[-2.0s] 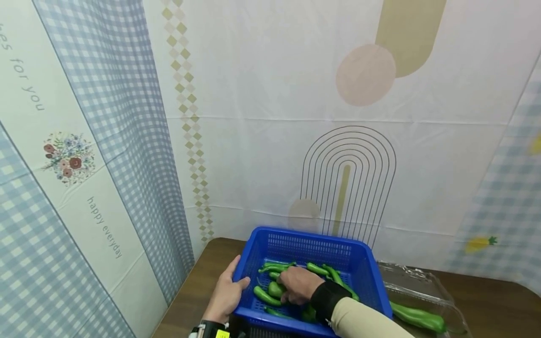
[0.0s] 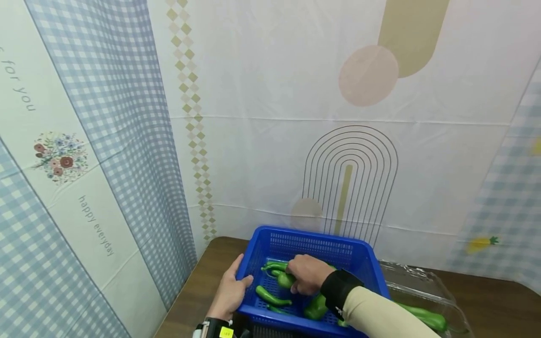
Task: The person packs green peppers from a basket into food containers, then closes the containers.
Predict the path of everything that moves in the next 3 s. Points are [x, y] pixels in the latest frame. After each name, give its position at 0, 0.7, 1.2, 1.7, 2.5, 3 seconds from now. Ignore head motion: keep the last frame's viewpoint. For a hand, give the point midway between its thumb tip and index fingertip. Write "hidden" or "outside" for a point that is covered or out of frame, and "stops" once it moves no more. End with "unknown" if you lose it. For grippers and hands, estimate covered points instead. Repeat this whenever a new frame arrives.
large green pepper: [290, 283] [296, 278] [301, 272] [310, 261] [322, 256] [330, 259]
right hand: [295, 286] [301, 282] [306, 279] [315, 265] [327, 259] [333, 263]

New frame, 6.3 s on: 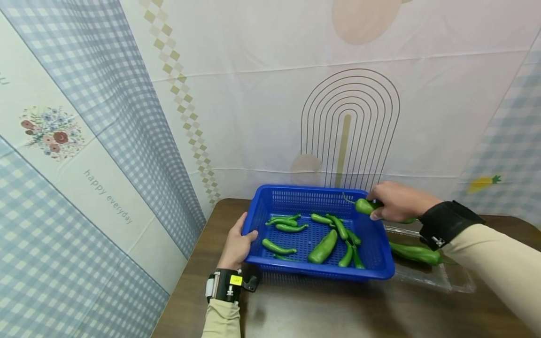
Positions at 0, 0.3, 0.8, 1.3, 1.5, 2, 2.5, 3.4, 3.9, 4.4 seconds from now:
large green pepper: [382, 210] [392, 209] [408, 213] [417, 220] [420, 221] [425, 230] [427, 237] [426, 250] [428, 256] [428, 260]
right hand: [375, 215] [385, 213] [399, 217] [408, 222] [410, 224] [414, 231] [414, 239] [416, 250] [417, 255] [415, 259]

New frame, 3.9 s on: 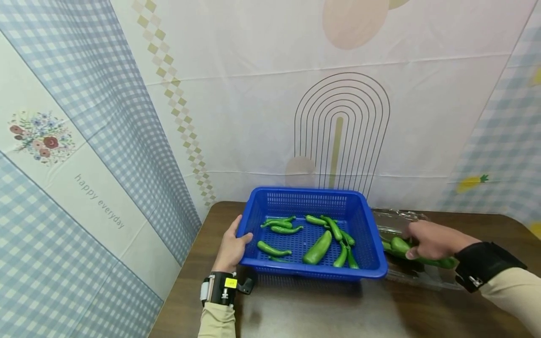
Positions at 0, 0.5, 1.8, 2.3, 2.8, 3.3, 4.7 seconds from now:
large green pepper: [419, 254] [420, 258] [418, 263] [417, 265] [411, 268] [408, 267] [405, 264]
right hand: [409, 254] [407, 258] [407, 262] [406, 266] [404, 268] [403, 268] [403, 260]

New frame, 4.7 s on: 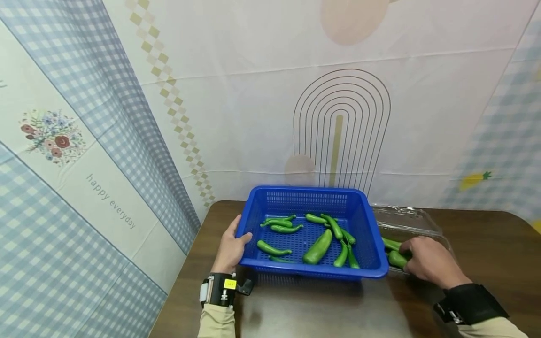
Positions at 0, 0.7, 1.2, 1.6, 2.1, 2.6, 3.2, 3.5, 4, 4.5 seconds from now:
right hand: [404, 259] [405, 259] [403, 262] [405, 261] [395, 226] [344, 202] [332, 221] stops

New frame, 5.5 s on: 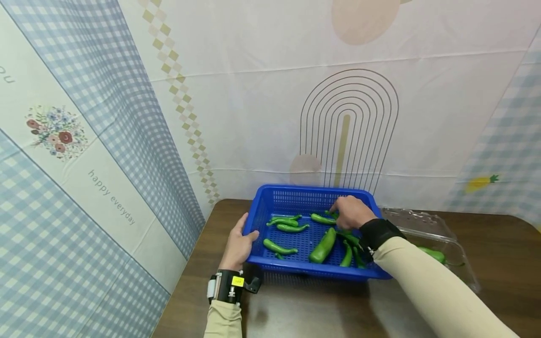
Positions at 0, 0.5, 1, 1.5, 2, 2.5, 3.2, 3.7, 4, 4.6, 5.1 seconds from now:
slender green pepper: [338, 217] [341, 215] [343, 212] [350, 210] [357, 210] [370, 208] [385, 208] [399, 208] [410, 211] [420, 218] [420, 224]
right hand: [338, 216] [341, 215] [343, 211] [350, 210] [356, 209] [369, 208] [381, 209] [394, 209] [408, 211] [418, 216] [421, 222]

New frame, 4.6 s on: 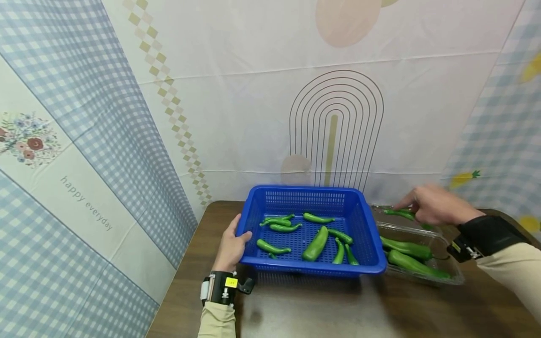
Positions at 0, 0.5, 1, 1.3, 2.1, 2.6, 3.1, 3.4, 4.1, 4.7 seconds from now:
slender green pepper: [410, 216] [411, 221] [410, 228] [408, 228] [405, 234] [404, 235] [407, 237] [407, 238] [406, 238] hidden
right hand: [408, 213] [411, 219] [409, 225] [410, 228] [409, 235] [411, 237] [421, 240] [419, 240] [407, 226] [357, 200]

